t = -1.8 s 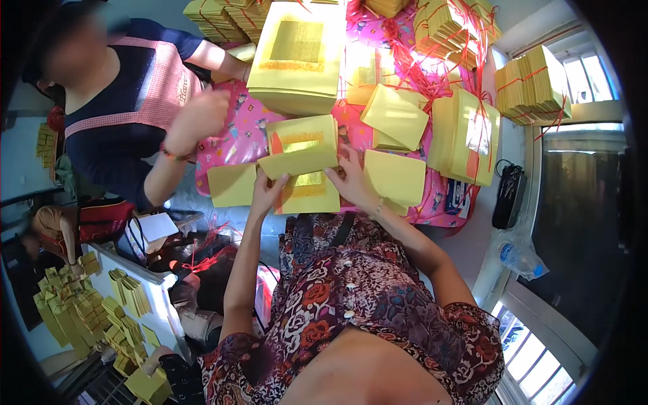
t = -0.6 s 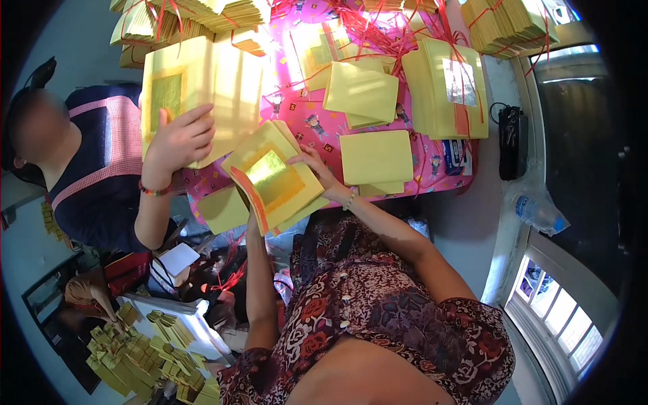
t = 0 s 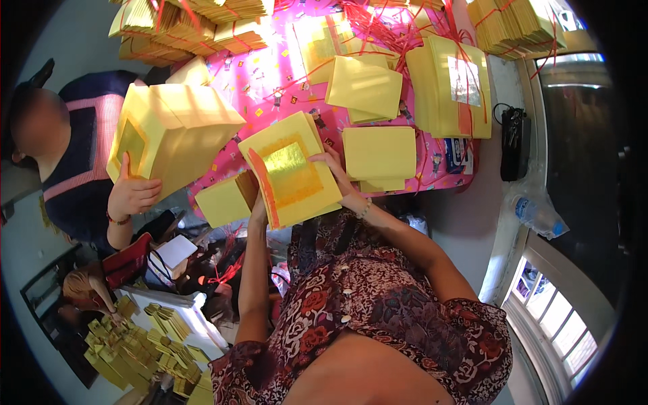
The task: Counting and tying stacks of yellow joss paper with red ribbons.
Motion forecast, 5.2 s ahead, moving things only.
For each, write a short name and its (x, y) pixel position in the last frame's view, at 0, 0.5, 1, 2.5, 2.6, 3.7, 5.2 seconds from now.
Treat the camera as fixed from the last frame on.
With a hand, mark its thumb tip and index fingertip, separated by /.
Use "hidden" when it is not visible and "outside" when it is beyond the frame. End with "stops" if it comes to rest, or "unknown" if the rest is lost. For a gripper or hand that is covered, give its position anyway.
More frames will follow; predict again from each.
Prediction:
stack of gold-foil joss paper sheets: (291, 170) (294, 167) (309, 189) stops
folded yellow joss paper sheaf: (289, 167) (296, 166) (289, 159) (290, 151) (291, 151) (293, 149) (294, 146)
left hand: (276, 183)/(265, 169) (285, 189)/(282, 177) (280, 176)/(278, 170) (280, 166)/(256, 168) (280, 166)/(256, 168) (289, 162)/(278, 162) (291, 176)/(279, 159)
right hand: (310, 183)/(310, 162) (317, 179)/(315, 158) (324, 157)/(327, 146) (320, 143)/(330, 143) (319, 142)/(330, 142) unknown

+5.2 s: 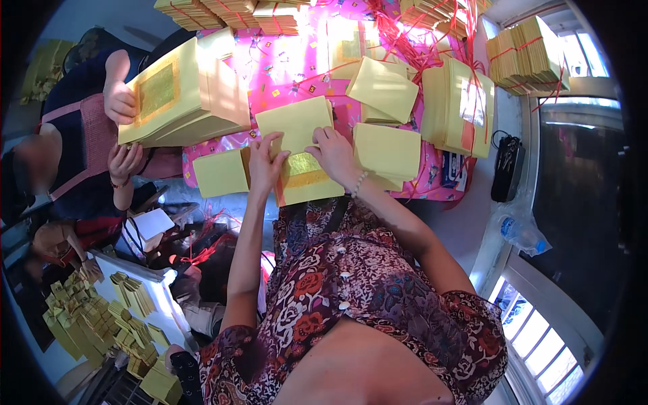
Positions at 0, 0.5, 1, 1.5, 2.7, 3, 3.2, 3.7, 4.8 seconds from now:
folded yellow joss paper sheaf: (295, 126) (294, 125) (293, 122) (330, 112) (379, 137) (388, 135) (359, 128) (313, 131) hidden
stack of folded yellow joss paper: (388, 152) (388, 152) (388, 152) (388, 152) (380, 141) (391, 137) (361, 130) (307, 133) (305, 116)
thick stack of folded yellow joss paper: (221, 173) (221, 173) (221, 173) (221, 173) (221, 173) (221, 173) (221, 173) (221, 173) (236, 155)
left hand: (285, 154)/(277, 135) (278, 157)/(276, 135) (274, 148)/(268, 137) (300, 133)/(289, 113) (359, 150)/(351, 140) (365, 141)/(355, 125) (332, 140)/(326, 122) (287, 148)/(274, 136) (242, 165)/(246, 165)
right hand: (309, 150)/(317, 141) (306, 151)/(317, 141) (308, 148)/(312, 135) (356, 132)/(372, 114) (395, 155)/(401, 153) (406, 152)/(407, 152) (382, 147)/(384, 142) (334, 142)/(349, 134) (251, 155)/(259, 137)

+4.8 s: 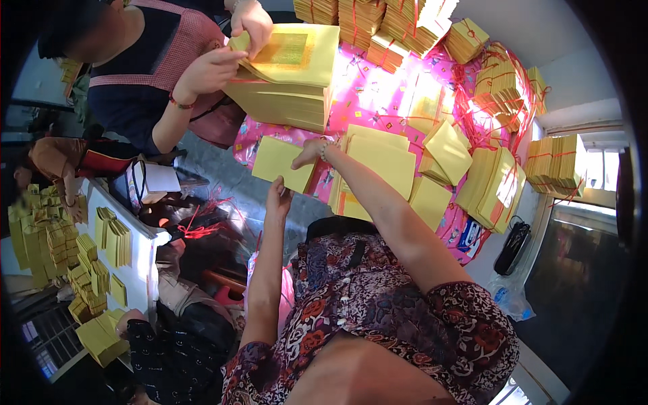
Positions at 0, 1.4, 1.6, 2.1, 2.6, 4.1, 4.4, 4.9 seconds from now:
thick stack of folded yellow joss paper: (282, 164) (423, 212) (429, 222) (421, 217) (425, 210) (441, 208) (457, 209) (457, 209)
left hand: (278, 175)/(282, 177) (401, 205)/(396, 189) (401, 212)/(398, 195) (392, 215)/(391, 200) (406, 204)/(405, 199) (413, 201)/(407, 167) (438, 208)/(442, 203) (443, 156)/(455, 160)
right hand: (293, 170)/(304, 155) (416, 226)/(419, 214) (415, 232)/(421, 221) (413, 236)/(427, 224) (422, 219)/(426, 203) (472, 236)/(471, 234) (433, 226)/(435, 222) (467, 229)/(480, 226)

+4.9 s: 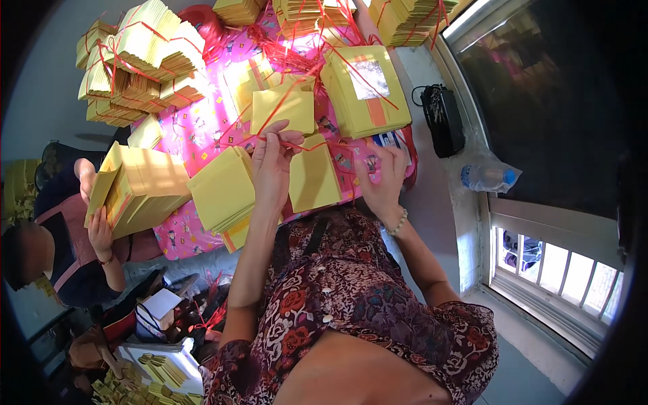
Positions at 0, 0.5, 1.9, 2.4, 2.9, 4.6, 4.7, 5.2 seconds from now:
thick stack of folded yellow joss paper: (312, 174) (312, 174) (304, 184) (307, 185) (315, 188) (306, 171) stops
red ribbon: (299, 147) (312, 171) (307, 188) (310, 190) (319, 193) (315, 191) (315, 195) (332, 202)
left hand: (270, 135)/(285, 126) (265, 171)/(276, 159) (279, 188)/(290, 185) (281, 186)/(292, 186) (281, 190)/(292, 189) (286, 182)/(293, 174) (288, 183)/(295, 176) (299, 195)/(306, 185)
right hand: (361, 160)/(369, 146) (347, 155)/(335, 154) (332, 170)/(329, 176) (333, 169)/(335, 176) (338, 168)/(335, 170) (340, 141)/(331, 143) (341, 141)/(332, 142) (334, 146)/(327, 152)

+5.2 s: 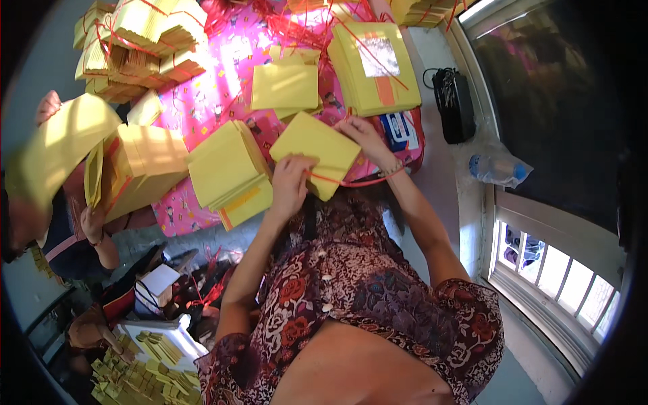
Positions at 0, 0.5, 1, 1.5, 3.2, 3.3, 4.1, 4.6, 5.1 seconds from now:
thick stack of folded yellow joss paper: (315, 153) (324, 156) (328, 168) (332, 170) (308, 162) (308, 162) (298, 167) stops
red ribbon: (339, 182) (336, 114) (320, 198) (333, 176) (267, 95) (284, 99) (284, 99) (284, 99) hidden
left hand: (306, 173)/(313, 163) (301, 114)/(306, 113) (289, 129)/(296, 133) (294, 150)/(302, 151) (274, 121)/(254, 107) (283, 153)/(257, 138) (277, 167)/(285, 164) (277, 167)/(283, 164) (278, 165)/(284, 157)
right hand: (342, 124)/(334, 130) (348, 113)/(340, 111) (350, 135)/(344, 136) (338, 140)/(335, 140) (385, 138)/(360, 137) (354, 151)/(346, 148) (304, 187)/(328, 163) (302, 185)/(326, 159) (312, 185)/(333, 152)

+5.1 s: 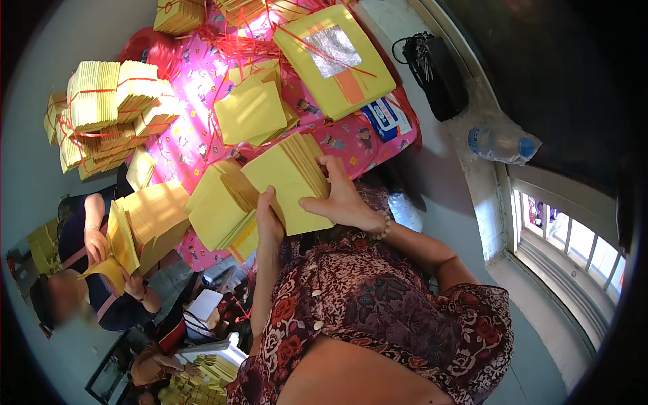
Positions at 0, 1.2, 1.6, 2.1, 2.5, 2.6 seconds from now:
left hand: (269, 187)/(275, 175) (272, 183)/(293, 166) (272, 183)/(291, 167) (268, 184)/(288, 171) unknown
right hand: (303, 201)/(317, 160) (304, 196)/(316, 163) (307, 195)/(316, 165) (313, 186)/(314, 168) stops

